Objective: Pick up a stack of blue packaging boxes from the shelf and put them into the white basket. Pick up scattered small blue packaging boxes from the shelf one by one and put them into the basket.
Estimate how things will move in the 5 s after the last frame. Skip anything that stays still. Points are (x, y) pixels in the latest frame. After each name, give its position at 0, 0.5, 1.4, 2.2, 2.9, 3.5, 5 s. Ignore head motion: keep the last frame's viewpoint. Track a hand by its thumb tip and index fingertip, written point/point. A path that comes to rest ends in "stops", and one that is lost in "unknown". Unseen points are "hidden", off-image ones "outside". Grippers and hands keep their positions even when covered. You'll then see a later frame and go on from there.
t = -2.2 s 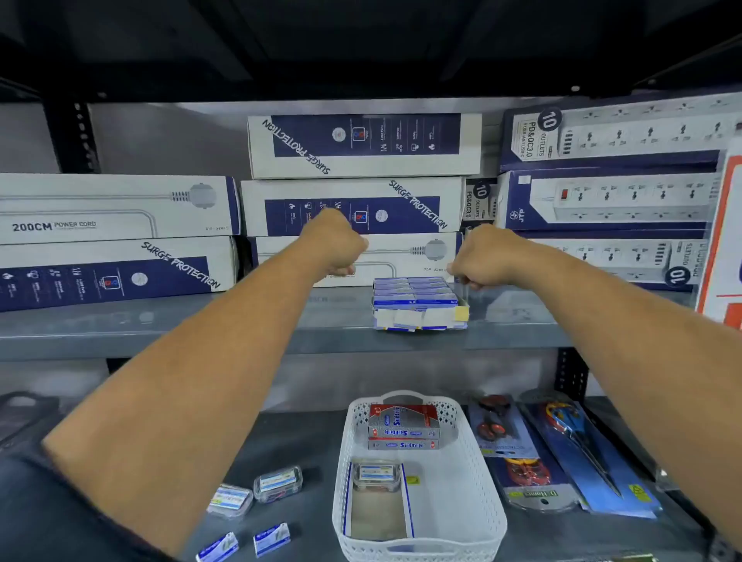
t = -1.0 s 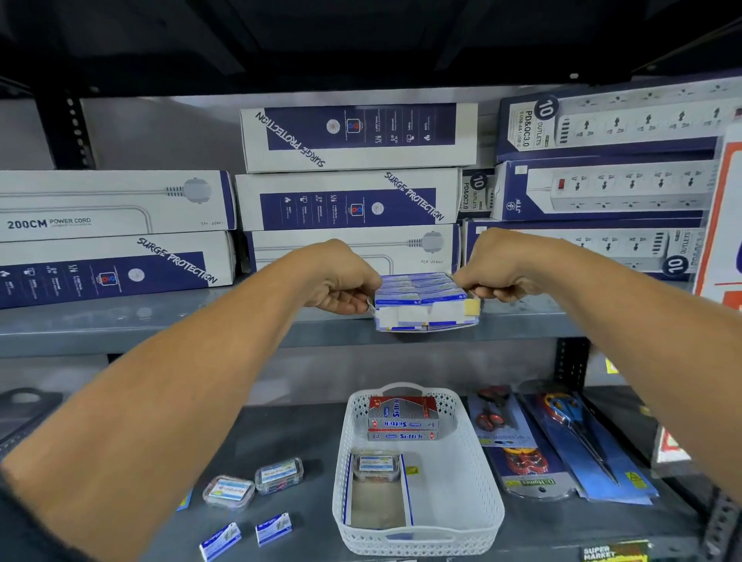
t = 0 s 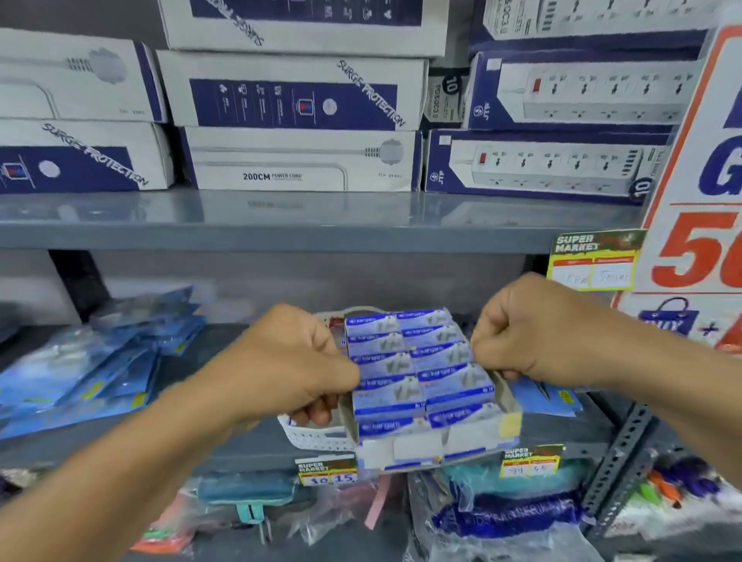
tray of stacked blue staple boxes: (422, 388) (389, 383) (388, 398) (369, 391) stops
small blue staple box: (224, 426) (224, 426) (224, 426) (224, 426) (218, 428) (341, 376) hidden
left hand: (350, 387)/(343, 397) (354, 381)/(345, 392) (363, 402)/(354, 397) (183, 406)/(178, 395) (130, 451)/(127, 449) (147, 455)/(127, 445) (156, 470)/(125, 450)
right hand: (478, 354)/(497, 376) (430, 375)/(447, 382) (422, 399)/(425, 393) (321, 368)/(313, 359) (234, 419)/(232, 415) (348, 384)/(345, 378) (192, 426)/(184, 431)

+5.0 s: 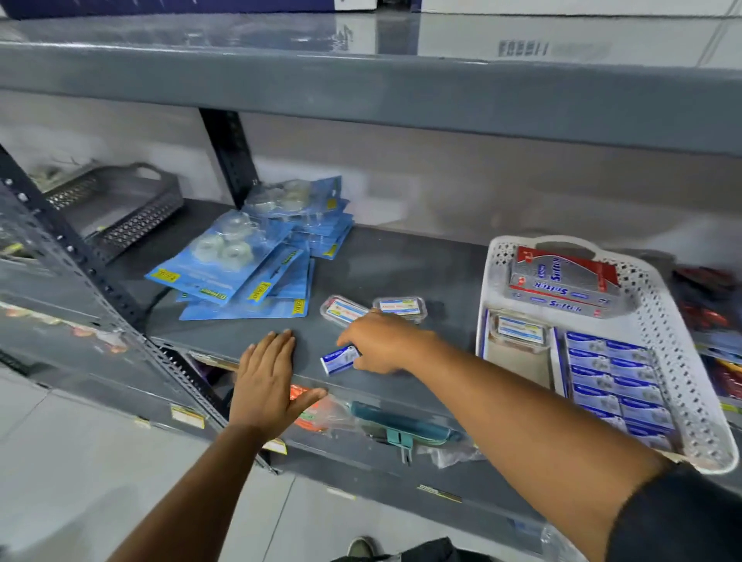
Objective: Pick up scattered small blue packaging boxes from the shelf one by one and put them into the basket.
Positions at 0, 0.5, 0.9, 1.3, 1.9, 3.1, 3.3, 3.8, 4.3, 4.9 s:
small blue staple box: (340, 359) (502, 324) (674, 431) (651, 434) hidden hidden hidden hidden hidden hidden
clear plastic case with label: (400, 308) (400, 308) (400, 308) (400, 308) (400, 308) (397, 310) (397, 311) (536, 305) (520, 357) (521, 354)
right hand: (362, 357)/(352, 359) (521, 337)/(505, 315) (719, 435)/(682, 410) (674, 442)/(657, 413) (685, 428)/(683, 434) (416, 328)/(413, 308) (413, 326)/(406, 305) (546, 332)/(542, 294) (530, 379)/(528, 353) (461, 310)/(459, 292)

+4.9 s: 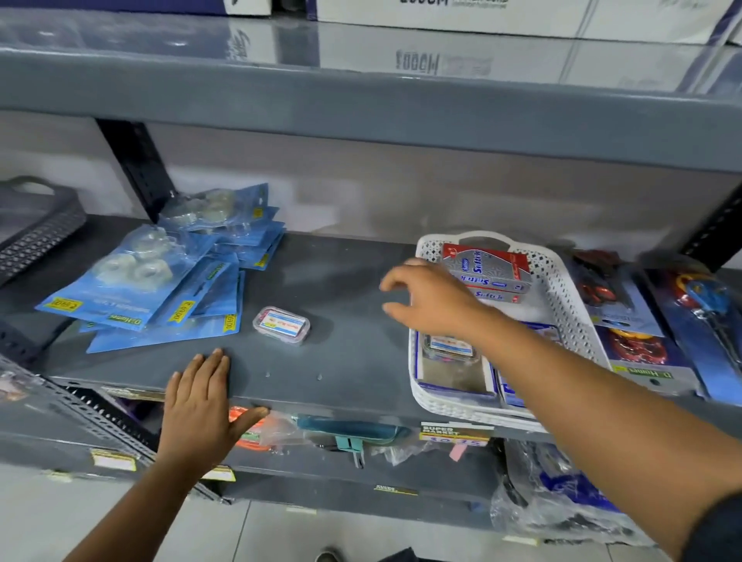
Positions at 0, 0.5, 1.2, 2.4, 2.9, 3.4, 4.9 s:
clear plastic case with label: (282, 324) (272, 322) (454, 363) (448, 369) stops
left hand: (265, 406)/(223, 374) (258, 404)/(218, 377) (262, 406)/(218, 375) (260, 410)/(218, 373) (260, 410)/(218, 373) (261, 410)/(218, 375) (459, 374)/(449, 325)
right hand: (387, 308)/(384, 291) (289, 339)/(289, 317) (466, 386)/(458, 358) (476, 387)/(462, 370) (469, 388)/(460, 377) (448, 382)/(440, 334) (508, 368)/(508, 328)

